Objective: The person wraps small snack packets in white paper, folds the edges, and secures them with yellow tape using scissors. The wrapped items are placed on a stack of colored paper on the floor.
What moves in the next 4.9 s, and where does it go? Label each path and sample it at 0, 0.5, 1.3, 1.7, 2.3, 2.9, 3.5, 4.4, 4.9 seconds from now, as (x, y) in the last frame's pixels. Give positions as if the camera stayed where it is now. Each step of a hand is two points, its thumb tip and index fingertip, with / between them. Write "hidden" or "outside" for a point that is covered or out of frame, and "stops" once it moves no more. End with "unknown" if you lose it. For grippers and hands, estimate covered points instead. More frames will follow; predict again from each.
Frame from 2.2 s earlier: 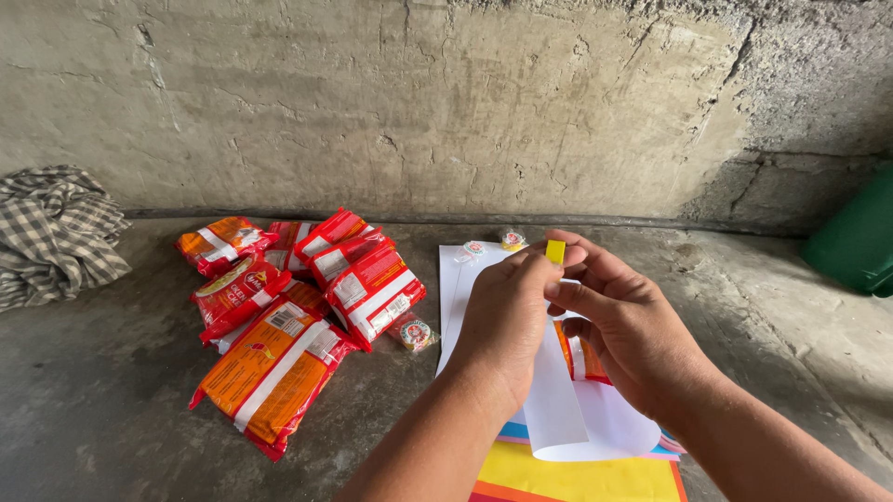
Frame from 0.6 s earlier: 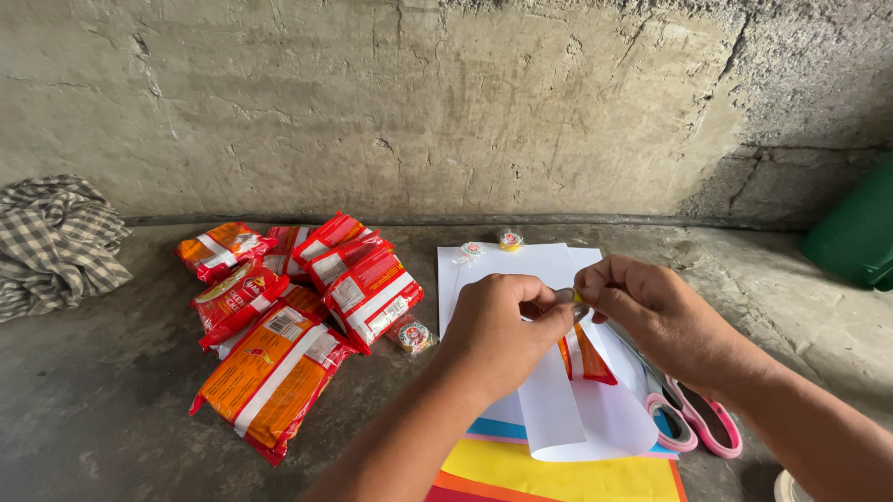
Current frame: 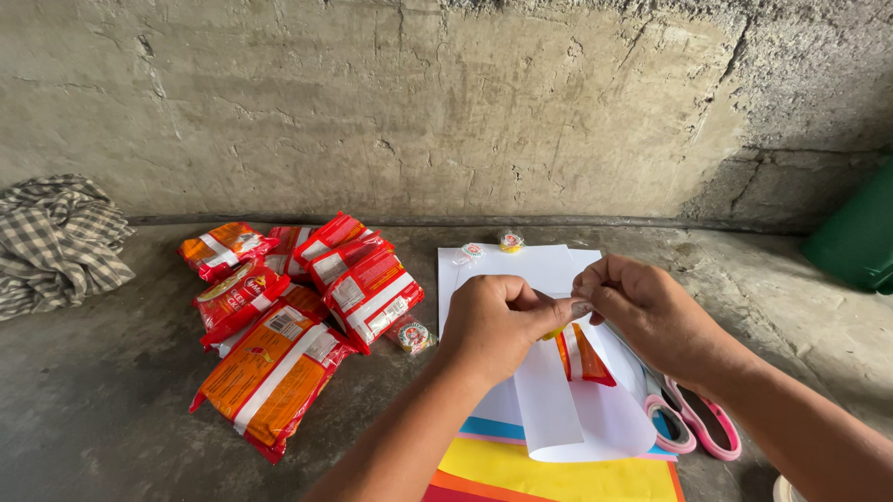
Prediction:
small yellow tape roll: (557, 323) (570, 316) (554, 356) (555, 336) (563, 364) (549, 352) (494, 333) (507, 356) (514, 361)
pink-handled scissors: (667, 393) (667, 393) (667, 393) (667, 393) (667, 393) (663, 383) (658, 375) (646, 384) (642, 387)
left hand: (568, 309)/(545, 325) (583, 321)/(567, 305) (569, 328)/(551, 342) (557, 302)/(560, 322) (575, 337)/(580, 329) (562, 332)/(554, 302) (500, 312)/(508, 284) (519, 339)/(530, 309) (528, 344)/(539, 312)
right hand: (583, 288)/(579, 301) (580, 292)/(578, 303) (608, 254)/(602, 265) (575, 322)/(559, 300) (593, 295)/(575, 307) (668, 401)/(684, 412) (712, 379)/(671, 407) (694, 402)/(674, 416) (697, 394)/(657, 417)

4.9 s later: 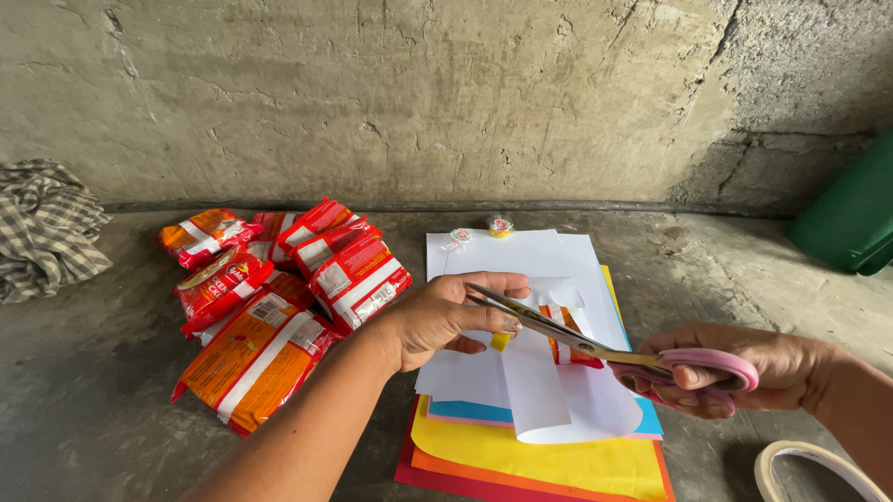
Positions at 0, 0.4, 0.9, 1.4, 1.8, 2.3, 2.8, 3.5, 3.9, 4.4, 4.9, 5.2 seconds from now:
small yellow tape roll: (500, 339) (472, 349) (476, 378) stops
pink-handled scissors: (621, 357) (649, 340) (666, 329) (685, 349) stops
white paper wrapped around a snack packet: (564, 365) (564, 365) (564, 365) (564, 365) (564, 365) (558, 362) (552, 359) (550, 351) (544, 337) (546, 332) (551, 325) (547, 324)
left hand: (514, 322)/(526, 291) (484, 335)/(480, 293) (482, 333)/(476, 267) (524, 339)/(538, 235) (502, 374)/(529, 321) (502, 418)/(519, 376) (499, 413)/(521, 374) (501, 418)/(517, 387) (506, 415)/(514, 380) (509, 381)/(518, 374) (511, 331)/(503, 330) (511, 328)/(500, 329)
right hand: (678, 366)/(640, 391) (687, 356)/(661, 368) (670, 381)/(695, 362) (579, 273)/(572, 282) (621, 300)/(617, 305) (615, 433)/(604, 323) (624, 429)/(586, 345) (627, 416)/(581, 344) (609, 392)/(599, 319) (601, 378)/(598, 311) (592, 340)/(595, 301) (588, 333)/(597, 296)

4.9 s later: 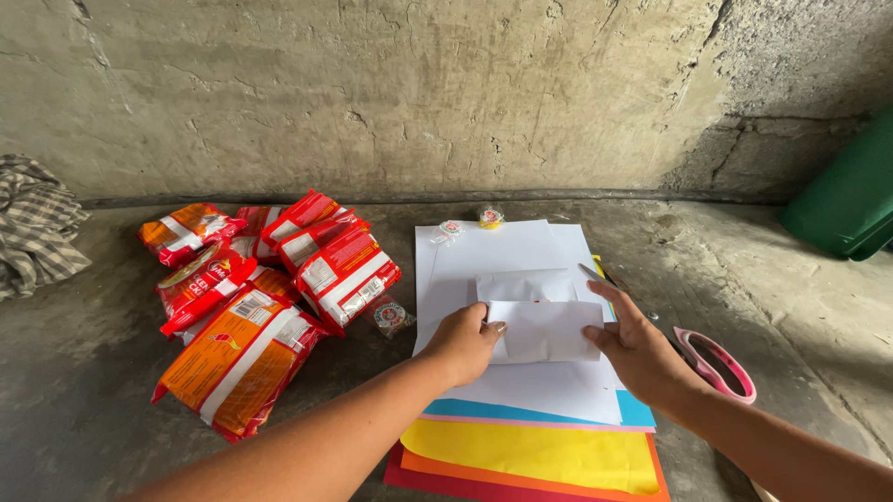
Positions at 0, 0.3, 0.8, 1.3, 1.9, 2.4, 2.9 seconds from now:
left hand: (502, 324)/(494, 323) (503, 321)/(492, 322) (504, 319)/(496, 323) (506, 316)/(504, 322) (499, 307)/(481, 303) (523, 328)/(505, 320) (581, 386)/(562, 316)
right hand: (584, 332)/(587, 292) (581, 325)/(589, 286) (579, 319)/(591, 284) (578, 315)/(596, 280) (576, 316)/(602, 284) stops

